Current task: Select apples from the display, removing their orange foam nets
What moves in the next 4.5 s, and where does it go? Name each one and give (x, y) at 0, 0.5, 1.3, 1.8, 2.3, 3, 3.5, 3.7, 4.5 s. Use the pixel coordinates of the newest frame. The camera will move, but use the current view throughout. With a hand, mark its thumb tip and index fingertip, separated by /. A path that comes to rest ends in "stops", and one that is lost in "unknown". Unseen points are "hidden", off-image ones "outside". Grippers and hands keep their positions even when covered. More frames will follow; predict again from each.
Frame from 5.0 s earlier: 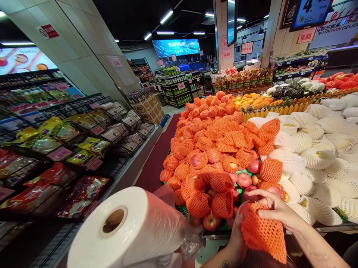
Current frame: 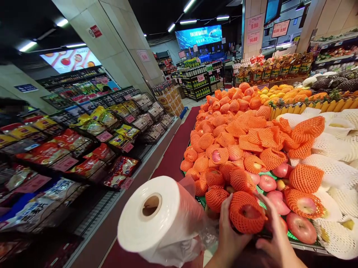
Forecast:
apple in orange foam net: (247, 213) (244, 158) (240, 162) stops
red apple with orange foam net: (301, 227) (301, 227) (301, 227) (301, 227) (301, 227) (301, 227) (301, 227) (272, 225) (260, 222)
apple in orange foam net: (304, 203) (304, 203) (304, 203) (304, 203) (297, 206) (296, 198) (300, 201) stops
left hand: (253, 228)/(232, 197) (249, 227)/(241, 208) (239, 257)/(249, 248) (242, 241)/(249, 228) (245, 221)/(245, 201) (243, 214)/(241, 193) (243, 217)/(242, 196) (252, 222)/(251, 202) (264, 238)/(266, 214)
right hand: (253, 232)/(258, 198) (237, 167)/(250, 152) (231, 172)/(249, 154) (247, 180)/(255, 163) (278, 195)/(289, 188) (296, 193)/(306, 190) (290, 206)/(307, 190) (286, 241)/(268, 211) (258, 232)/(251, 206)

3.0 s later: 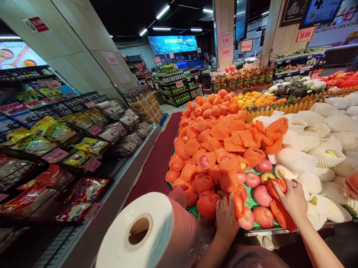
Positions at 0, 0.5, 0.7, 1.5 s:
red apple with orange foam net: (263, 217) (263, 217) (262, 218) (252, 218)
left hand: (236, 214)/(231, 194) (236, 217)/(233, 196) (245, 219)/(241, 200) (257, 232)/(255, 208)
right hand: (276, 184)/(283, 179) (273, 197)/(284, 180) (274, 229)/(256, 205) (250, 228)/(242, 204)

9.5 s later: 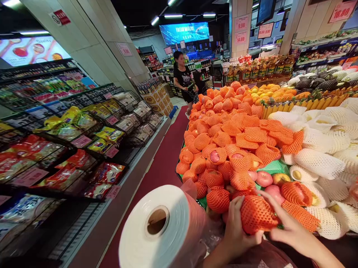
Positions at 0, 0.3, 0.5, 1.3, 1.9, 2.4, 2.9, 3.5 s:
red apple with orange foam net: (258, 214) (275, 200) (281, 214) (274, 218) (275, 221) stops
left hand: (258, 235)/(245, 200) (250, 220)/(240, 193) (245, 215)/(247, 202) (250, 222)/(255, 215) (252, 228)/(256, 224) (252, 228)/(255, 223) (254, 229)/(260, 226) (242, 218)/(237, 201)
right hand: (261, 221)/(253, 195) (269, 207)/(273, 188) (290, 222)/(276, 198) (245, 187)/(242, 175) (248, 148)/(250, 138) (246, 122)/(239, 122) (267, 139)/(273, 137) (255, 220)/(253, 212)

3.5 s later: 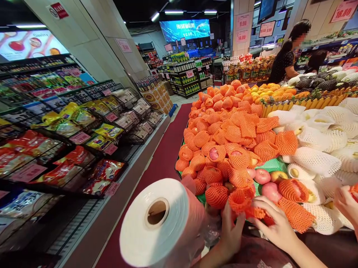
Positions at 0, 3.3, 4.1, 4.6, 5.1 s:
empty orange foam net: (296, 215) hidden (287, 204) (288, 200) (298, 215)
left hand: (241, 214)/(235, 198) (256, 221)/(259, 217) (256, 223)/(260, 218) (256, 223)/(260, 220) (256, 222)/(261, 221)

